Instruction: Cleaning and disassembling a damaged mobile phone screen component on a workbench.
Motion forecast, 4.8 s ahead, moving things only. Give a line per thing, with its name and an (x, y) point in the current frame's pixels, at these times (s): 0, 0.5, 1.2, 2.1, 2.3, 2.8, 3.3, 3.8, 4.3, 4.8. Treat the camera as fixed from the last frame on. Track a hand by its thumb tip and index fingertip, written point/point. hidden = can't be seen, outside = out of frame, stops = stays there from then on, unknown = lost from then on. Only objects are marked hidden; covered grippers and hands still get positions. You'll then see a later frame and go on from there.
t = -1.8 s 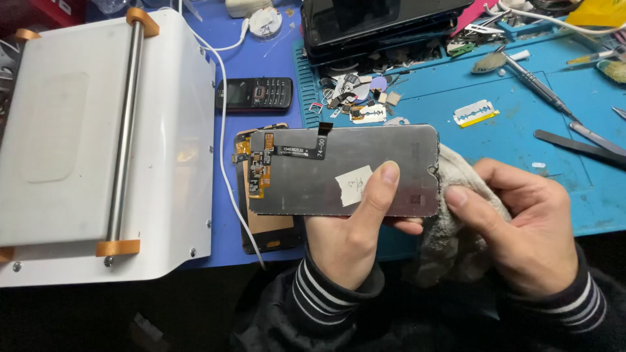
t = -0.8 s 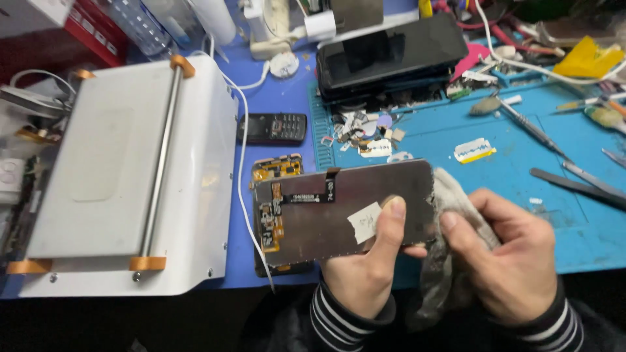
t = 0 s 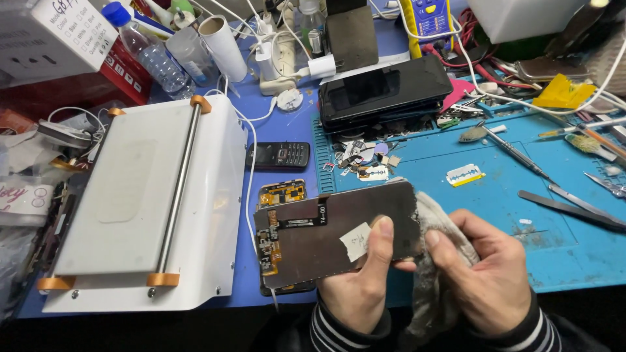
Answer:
phone screen panel with tape label: (337, 235) (339, 235) (332, 232) (363, 237) (362, 238) (363, 242) (365, 241) (373, 235) (355, 199) (358, 198)
dirty white cloth: (435, 259) (439, 254) (435, 257) (455, 258) (454, 262) (453, 260) (457, 259) (460, 263) (434, 269) (434, 276)
left hand: (388, 231)/(388, 222) (392, 232)/(391, 221) (384, 224)/(382, 211) (413, 242)/(416, 234) (411, 244)/(415, 234) (416, 247)/(417, 240) (418, 250)/(419, 240) (405, 258)/(407, 238) (369, 220)/(356, 186) (378, 223)/(363, 192)
right hand: (431, 240)/(428, 241) (435, 235)/(431, 238) (431, 241)/(429, 239) (454, 210)/(449, 205) (450, 214)/(447, 212) (455, 214)/(450, 211) (460, 214)/(458, 213) (466, 234)/(458, 231) (430, 266)/(428, 256) (432, 266)/(430, 266)

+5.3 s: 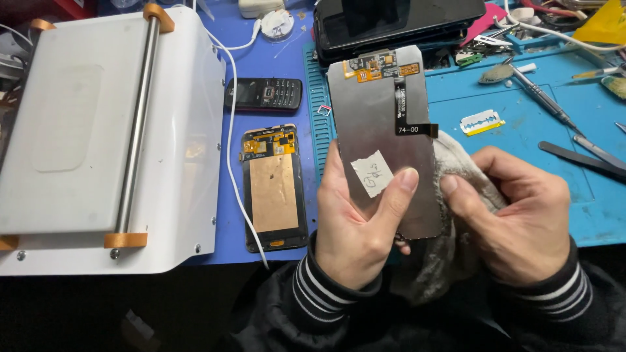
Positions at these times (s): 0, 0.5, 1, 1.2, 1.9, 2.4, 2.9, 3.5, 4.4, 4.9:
phone screen panel with tape label: (384, 145) (365, 131) (397, 145) (407, 149) (415, 151) (369, 125) (393, 147) (372, 127) (336, 117) (349, 122)
dirty white cloth: (454, 220) (434, 217) (450, 200) (460, 193) (470, 187) (435, 216) (449, 200) (443, 215) (426, 218) (433, 207)
left hand: (410, 179)/(392, 132) (390, 159)/(370, 114) (418, 174)/(408, 121) (425, 177)/(416, 125) (432, 185)/(422, 133) (396, 148)/(375, 110) (419, 174)/(399, 131) (400, 156)/(380, 108) (368, 143)/(341, 111) (372, 147)/(351, 110)
right hand: (448, 188)/(453, 191) (426, 198)/(426, 201) (448, 157)/(443, 155) (456, 142)/(449, 142) (461, 138)/(457, 141) (424, 191)/(426, 196) (440, 149)/(439, 150) (449, 177)/(443, 179) (414, 201)/(418, 207) (428, 188)/(426, 193)

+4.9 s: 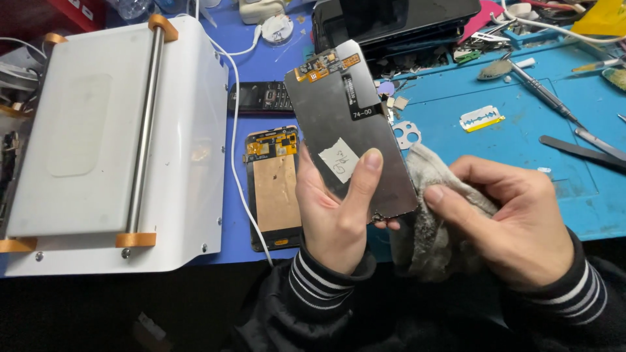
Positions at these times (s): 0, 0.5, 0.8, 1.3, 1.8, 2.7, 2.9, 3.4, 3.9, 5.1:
phone screen panel with tape label: (352, 133) (372, 143) (350, 137) (361, 142) (373, 143) (410, 166) (433, 178) (443, 178) (450, 181) (416, 175)
dirty white cloth: (437, 217) (447, 219) (437, 229) (452, 213) (450, 227) (463, 206) (484, 194) (497, 182) (506, 178) (492, 205)
left hand: (376, 159)/(355, 121) (399, 176)/(372, 131) (378, 162)/(354, 123) (383, 171)/(362, 136) (400, 181)/(377, 134) (428, 197)/(413, 139) (450, 210)/(437, 148) (458, 213)/(448, 151) (461, 219)/(455, 153) (388, 167)/(359, 100)
right hand: (432, 198)/(430, 202) (435, 191)/(438, 193) (430, 214)/(428, 213) (466, 187)/(465, 166) (445, 211)/(442, 206) (461, 159)/(455, 161) (489, 130)/(483, 137) (504, 113)/(500, 124) (514, 116)/(511, 127) (503, 163)/(492, 151)

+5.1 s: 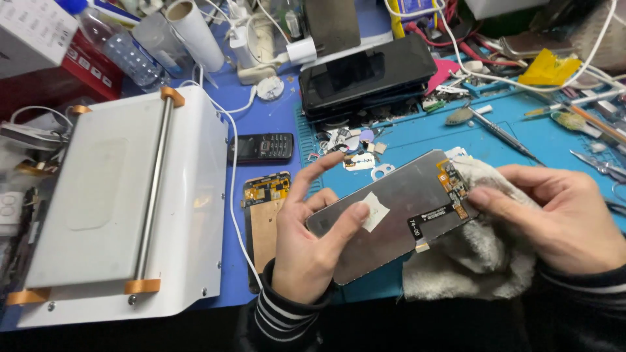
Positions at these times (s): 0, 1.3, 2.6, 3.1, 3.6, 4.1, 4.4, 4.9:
phone screen panel with tape label: (391, 217) (345, 208) (348, 212) (345, 209) (323, 211) (330, 216) (328, 215) (334, 217)
dirty white cloth: (476, 240) (449, 242) (439, 240) (443, 233) (417, 248) (421, 239) (419, 239) (425, 233)
left hand: (365, 212)/(338, 154) (378, 216)/(388, 201) (390, 215)/(400, 211) (389, 215)/(391, 202) (372, 204)/(371, 193) (382, 214)/(379, 200) stops
right hand: (480, 200)/(469, 189) (455, 225)/(448, 217) (439, 211)/(427, 204) (443, 196)/(440, 188) (418, 221)/(413, 211) (424, 202)/(422, 198) (422, 203)/(419, 198) (425, 195)/(422, 191)

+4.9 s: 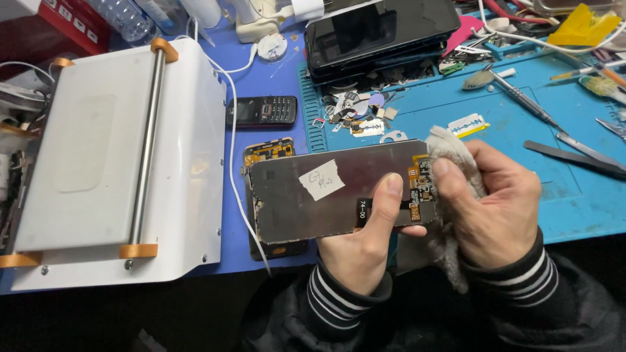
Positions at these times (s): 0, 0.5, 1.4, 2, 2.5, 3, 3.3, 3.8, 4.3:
phone screen panel with tape label: (342, 191) (320, 177) (329, 186) (359, 190) (462, 200) (437, 203) (439, 208) (441, 213) (423, 210)
dirty white cloth: (445, 207) (427, 225) (430, 216) (591, 147) outside outside outside outside hidden
black tweezers: (577, 159) (577, 159) (577, 159) (577, 159) (577, 159) (577, 159) (577, 159) (592, 193) outside
left hand: (399, 185)/(393, 169) (368, 169)/(368, 163) (384, 181)/(382, 166) (427, 198)/(380, 127) (484, 247)/(416, 146) (459, 260)/(440, 182) (466, 247)/(444, 180) (508, 254)/(484, 198) (483, 231)/(468, 188)
right hand: (437, 168)/(433, 164) (431, 210)/(422, 198) (433, 197)/(428, 187) unknown

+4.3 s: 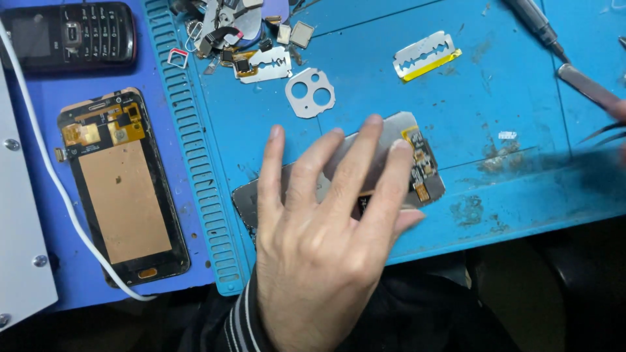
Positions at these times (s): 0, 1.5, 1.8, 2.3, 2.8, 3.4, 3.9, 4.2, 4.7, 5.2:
black tweezers: (608, 134) (497, 136) (501, 139) (501, 135) (498, 130) (505, 131) (505, 128) (501, 120) (507, 122) (509, 131)
left hand: (420, 216)/(406, 153) (414, 193)/(419, 172) (415, 190)/(422, 172) (416, 186)/(422, 173) (419, 185)/(424, 173) (418, 190)/(429, 173) stops
right hand: (596, 118)/(587, 135) (506, 151)/(505, 153) (507, 147)/(509, 141) (493, 153)/(496, 152) (491, 148)/(495, 143) (491, 151)/(497, 142) (488, 147)/(509, 117) (486, 146)/(511, 116) (490, 145)/(506, 121) (496, 147)/(499, 145)

